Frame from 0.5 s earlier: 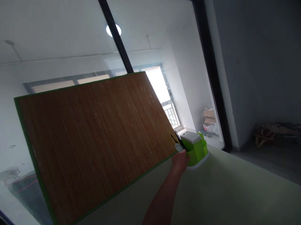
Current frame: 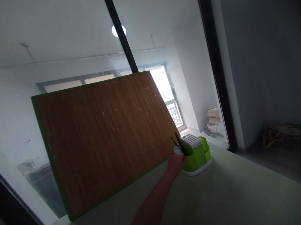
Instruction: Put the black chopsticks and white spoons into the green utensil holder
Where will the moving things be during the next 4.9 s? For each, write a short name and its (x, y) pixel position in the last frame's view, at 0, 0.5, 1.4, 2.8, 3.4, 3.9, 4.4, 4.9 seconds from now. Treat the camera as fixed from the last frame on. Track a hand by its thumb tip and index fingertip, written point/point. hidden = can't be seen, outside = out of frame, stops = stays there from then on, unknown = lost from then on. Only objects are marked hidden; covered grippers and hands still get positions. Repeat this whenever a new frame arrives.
green utensil holder: (195, 156) (174, 187) (163, 197) stops
bunch of white spoons: (178, 151) (178, 151) (126, 205) (110, 206) outside outside outside outside
left hand: (186, 160)/(183, 160) (156, 197)/(152, 196) (137, 192)/(134, 184) (123, 182)/(123, 180) outside outside outside (131, 193)/(130, 188)

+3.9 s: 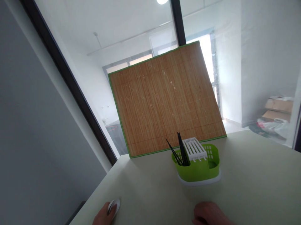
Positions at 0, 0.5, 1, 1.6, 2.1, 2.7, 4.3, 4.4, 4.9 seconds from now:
bunch of black chopsticks: (182, 151) (182, 151) (182, 151) (182, 150) (181, 150) (179, 151) (97, 201) (96, 205) (100, 208)
left hand: (117, 204)/(115, 209) (114, 200)/(108, 197) (172, 153)/(170, 150) (185, 149)/(185, 146) unknown

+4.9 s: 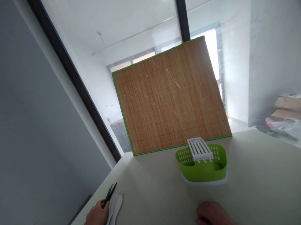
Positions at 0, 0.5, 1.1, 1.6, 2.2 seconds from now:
green utensil holder: (202, 164) (202, 164) (202, 164) (197, 163) (139, 156)
left hand: (108, 200)/(104, 203) (104, 200)/(100, 203) (189, 170)/(186, 159) (187, 164)/(183, 163) (132, 157)/(130, 158)

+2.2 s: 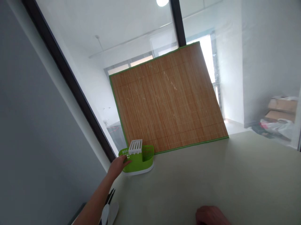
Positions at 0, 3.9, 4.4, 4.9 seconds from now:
green utensil holder: (137, 160) (121, 169) stops
bunch of white spoons: (110, 214) (188, 193) (202, 199) (217, 206)
left hand: (129, 161)/(127, 163) (181, 209)/(183, 201) (224, 224)/(218, 210) unknown
right hand: outside (202, 201)/(198, 188) (211, 191)/(206, 189) (210, 195)/(204, 187)

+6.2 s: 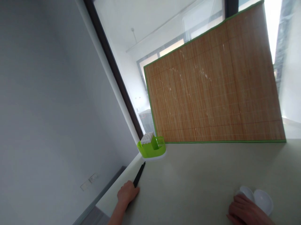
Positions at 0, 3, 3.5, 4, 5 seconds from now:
green utensil holder: (152, 148) (152, 148) (153, 146) (153, 147) (226, 153)
bunch of black chopsticks: (134, 184) (225, 203) (223, 196) stops
right hand: (227, 214)/(236, 223) (232, 213)/(223, 210) unknown

